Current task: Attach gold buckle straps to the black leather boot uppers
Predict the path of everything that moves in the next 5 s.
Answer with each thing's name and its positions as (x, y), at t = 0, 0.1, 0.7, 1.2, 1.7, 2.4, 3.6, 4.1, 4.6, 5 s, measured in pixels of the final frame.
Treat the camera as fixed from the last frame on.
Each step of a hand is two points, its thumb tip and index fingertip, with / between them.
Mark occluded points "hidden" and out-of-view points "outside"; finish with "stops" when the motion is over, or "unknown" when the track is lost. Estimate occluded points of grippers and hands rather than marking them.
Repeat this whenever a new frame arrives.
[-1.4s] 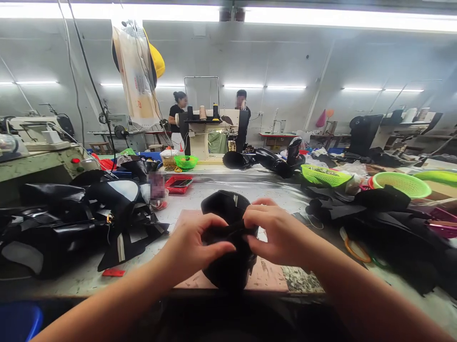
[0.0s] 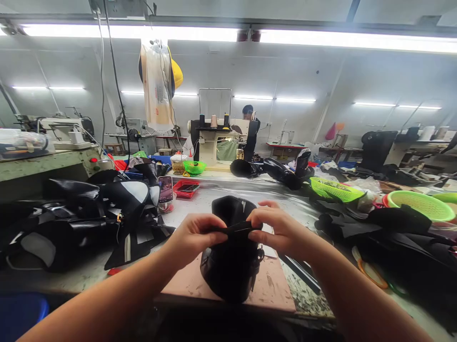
black leather boot upper with gold buckle: (231, 252) (231, 252) (237, 259) (244, 270) (241, 281) (250, 288) (258, 290) (265, 281) (271, 279) (272, 279)
left hand: (226, 237)/(223, 233) (222, 236)/(221, 234) (215, 246)/(229, 252) (229, 252)/(237, 260) (224, 266)/(223, 274) (231, 263)/(229, 266) (249, 253)/(256, 252) (245, 243)/(266, 243) (255, 238)/(256, 240) (259, 236)/(257, 241)
right hand: (248, 233)/(258, 235) (246, 233)/(257, 234) (239, 240)/(251, 241) (247, 251)/(267, 250) (256, 265)/(263, 261) (258, 266)/(274, 267) (266, 249)/(286, 256) (274, 241)/(296, 251) (274, 235)/(287, 239) (269, 239)/(280, 241)

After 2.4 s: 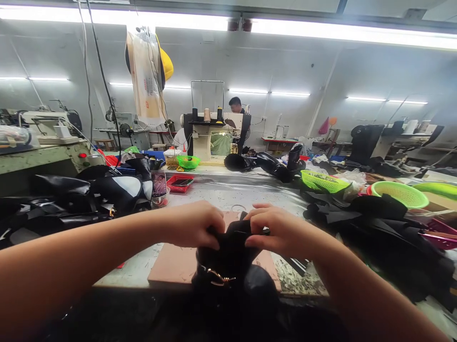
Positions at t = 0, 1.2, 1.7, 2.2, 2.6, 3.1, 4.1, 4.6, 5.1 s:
black leather boot upper with gold buckle: (232, 269) (239, 270) (246, 262) (252, 260) (254, 261) (264, 257) (247, 278) (216, 261) (217, 262)
left hand: (216, 248)/(214, 251) (233, 238)/(240, 238) (229, 230)/(250, 230) (239, 225)/(241, 227) (244, 223)/(242, 228) (241, 221)/(243, 224) (196, 271)/(197, 285) (191, 278)/(199, 274) (190, 280)/(201, 276)
right hand: (241, 250)/(255, 250) (248, 234)/(265, 239) (255, 226)/(274, 234) (257, 221)/(268, 225) (252, 225)/(263, 227) (250, 222)/(252, 224) (258, 205)/(259, 219) (244, 235)/(241, 250) (240, 234)/(241, 240)

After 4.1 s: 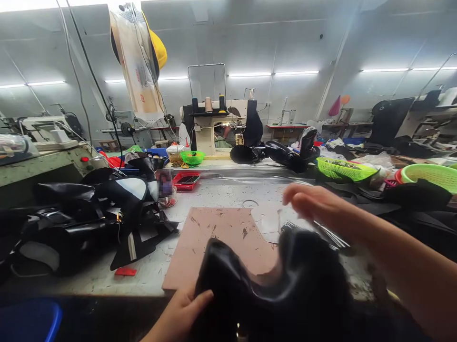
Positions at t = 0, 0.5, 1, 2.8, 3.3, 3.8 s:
black leather boot upper with gold buckle: (275, 294) (234, 269) (237, 273) (236, 285) (234, 276) (234, 275)
left hand: (214, 288)/(217, 301) (209, 293)/(217, 285) (208, 297)/(220, 292) (196, 306)/(210, 296) (194, 307)/(206, 302) (189, 279)/(198, 279)
right hand: (285, 208)/(284, 222) (264, 238)/(261, 254) (259, 238)/(260, 243) (271, 289)/(270, 290) (275, 285)/(270, 294) (285, 292)/(283, 293)

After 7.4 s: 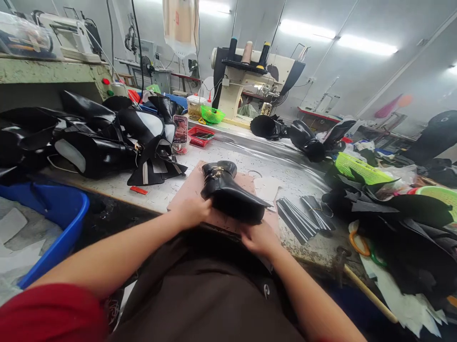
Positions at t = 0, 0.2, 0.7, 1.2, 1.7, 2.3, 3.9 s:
black leather boot upper with gold buckle: (230, 194) (229, 191) (240, 188) (228, 180) (227, 179) (235, 178) (239, 183)
left hand: (205, 206)/(209, 205) (205, 202)/(198, 185) (244, 160)/(244, 162) (220, 226)/(221, 228) (226, 214)/(220, 211) (230, 207)/(224, 211) (211, 218)/(214, 212)
right hand: (242, 232)/(246, 232) (259, 218)/(258, 213) (245, 188)/(240, 186) (240, 207)/(238, 188) (236, 205)/(238, 195) (244, 205)/(247, 204) (241, 185)/(237, 179)

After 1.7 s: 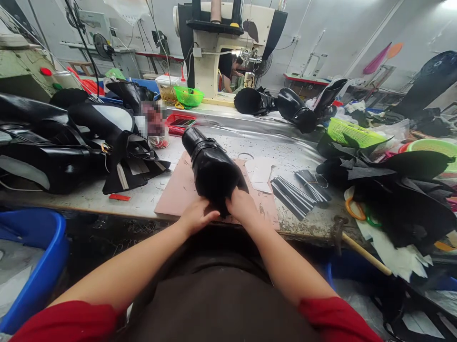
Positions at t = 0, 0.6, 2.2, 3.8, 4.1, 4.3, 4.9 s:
black leather boot upper with gold buckle: (214, 171) (223, 169) (228, 174) (237, 185) (239, 192) (241, 189) (214, 184)
left hand: (218, 209)/(213, 207) (222, 201)/(216, 205) (203, 217)/(206, 209) (217, 215)/(211, 182) (212, 200)/(222, 196) (205, 189)/(212, 187) (204, 219)/(214, 202)
right hand: (228, 198)/(229, 186) (237, 195)/(240, 194) (231, 175)/(226, 168) (252, 178)/(247, 182) (255, 190)/(252, 189) (259, 182)/(259, 184) (216, 221)/(206, 204)

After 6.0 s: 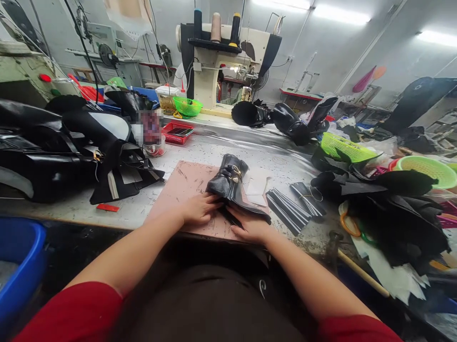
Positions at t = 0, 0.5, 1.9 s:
left hand: (209, 214)/(224, 206) (226, 212)/(230, 209) (227, 241)/(239, 219)
right hand: (232, 228)/(225, 208) (256, 264)/(240, 257) (250, 246)/(239, 233)

